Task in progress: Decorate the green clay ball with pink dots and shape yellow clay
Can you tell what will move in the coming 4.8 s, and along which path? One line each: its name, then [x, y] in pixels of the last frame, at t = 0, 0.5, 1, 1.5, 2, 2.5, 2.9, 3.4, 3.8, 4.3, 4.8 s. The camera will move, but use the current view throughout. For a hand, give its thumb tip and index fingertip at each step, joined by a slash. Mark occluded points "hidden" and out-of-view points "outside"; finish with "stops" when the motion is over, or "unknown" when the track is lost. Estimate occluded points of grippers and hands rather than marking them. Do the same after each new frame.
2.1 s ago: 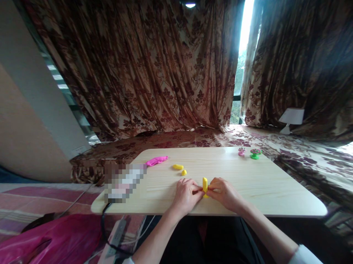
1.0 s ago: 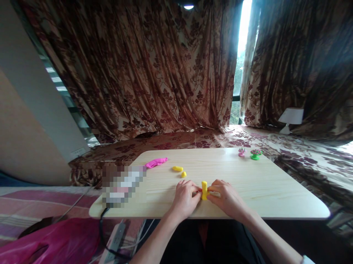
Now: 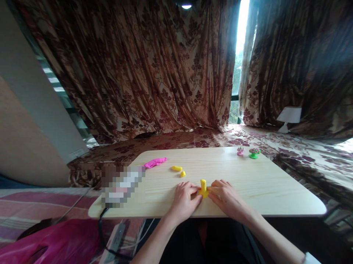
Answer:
right hand: [211, 193]/[209, 194] [207, 193]/[207, 196] [205, 192]/[204, 192] [206, 197]/[206, 199] [210, 195]/[205, 193] [209, 196]/[203, 193] [216, 200]/[201, 190] [219, 200]/[203, 187] [216, 202]/[200, 189] [218, 197]/[200, 185] [216, 199]/[200, 188]

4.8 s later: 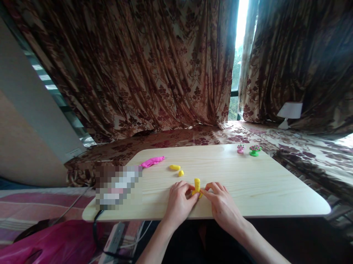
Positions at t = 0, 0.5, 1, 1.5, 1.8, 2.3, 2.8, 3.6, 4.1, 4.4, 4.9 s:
left hand: [197, 194]/[195, 192] [195, 193]/[197, 187] [197, 193]/[195, 193] [198, 193]/[195, 193] [197, 193]/[199, 189] [198, 193]/[196, 193] [191, 195]/[195, 192] [194, 200]/[198, 194] [194, 207]/[196, 193] [189, 192]/[194, 184] [195, 195]/[196, 194]
right hand: [215, 200]/[198, 189] [216, 199]/[199, 186] [215, 201]/[199, 188] [212, 201]/[200, 194] [220, 202]/[202, 187] [212, 206]/[199, 194] [203, 191]/[200, 192] [202, 194]/[198, 197] [206, 194]/[197, 192] [213, 199]/[198, 192] [213, 206]/[196, 194]

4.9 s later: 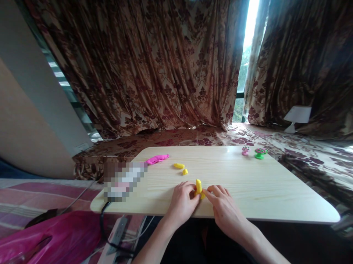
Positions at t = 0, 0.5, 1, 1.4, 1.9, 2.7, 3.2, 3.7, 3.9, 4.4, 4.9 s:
right hand: [217, 205]/[200, 192] [215, 204]/[203, 195] [221, 206]/[203, 191] [216, 204]/[205, 195] [225, 202]/[207, 186] [216, 205]/[205, 194] [225, 204]/[208, 190] [218, 209]/[204, 194] [216, 205]/[205, 194] [227, 202]/[210, 189] [223, 212]/[203, 195]

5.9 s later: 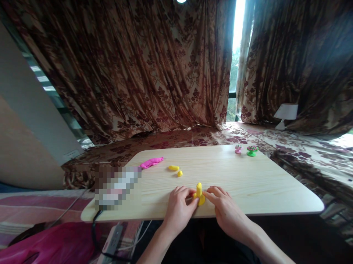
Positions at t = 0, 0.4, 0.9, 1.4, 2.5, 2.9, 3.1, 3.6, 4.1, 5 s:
left hand: [197, 198]/[199, 196] [198, 199]/[201, 197] [197, 197]/[200, 192] [198, 199]/[198, 197] [199, 200]/[197, 198] [198, 200]/[200, 198] [197, 201]/[199, 196] [197, 198]/[199, 198] [190, 201]/[193, 202] [190, 202]/[197, 200]
right hand: [220, 209]/[200, 194] [215, 210]/[202, 197] [221, 204]/[204, 191] [218, 212]/[198, 194] [219, 206]/[202, 191] [215, 213]/[200, 197] [215, 209]/[200, 196] [226, 204]/[208, 193] [198, 198]/[201, 201] [200, 199]/[200, 201]

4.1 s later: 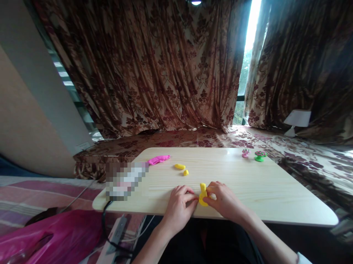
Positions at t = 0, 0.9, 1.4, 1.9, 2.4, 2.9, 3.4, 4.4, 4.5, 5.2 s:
left hand: [197, 200]/[200, 201] [197, 201]/[204, 199] [199, 201]/[206, 197] [204, 197]/[206, 194] [205, 198]/[204, 197] [205, 197]/[204, 197] [208, 199]/[206, 199] [206, 199]/[206, 197] [207, 200]/[206, 198] [204, 197]/[204, 198]
right hand: [204, 197]/[207, 200] [206, 198]/[207, 201] [222, 199]/[207, 194] [229, 204]/[210, 193] [222, 212]/[206, 195] [227, 207]/[210, 192] [225, 214]/[207, 197] [226, 215]/[207, 196] [224, 214]/[207, 197] [224, 208]/[207, 194]

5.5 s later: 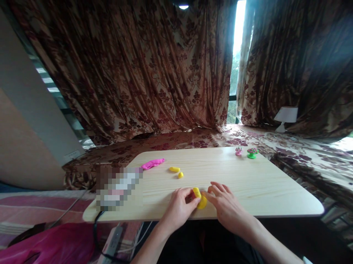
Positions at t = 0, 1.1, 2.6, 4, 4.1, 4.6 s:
right hand: [218, 206]/[202, 197] [223, 210]/[202, 196] [222, 213]/[201, 195] [224, 210]/[203, 197] [222, 212]/[201, 199] [216, 211]/[202, 202]

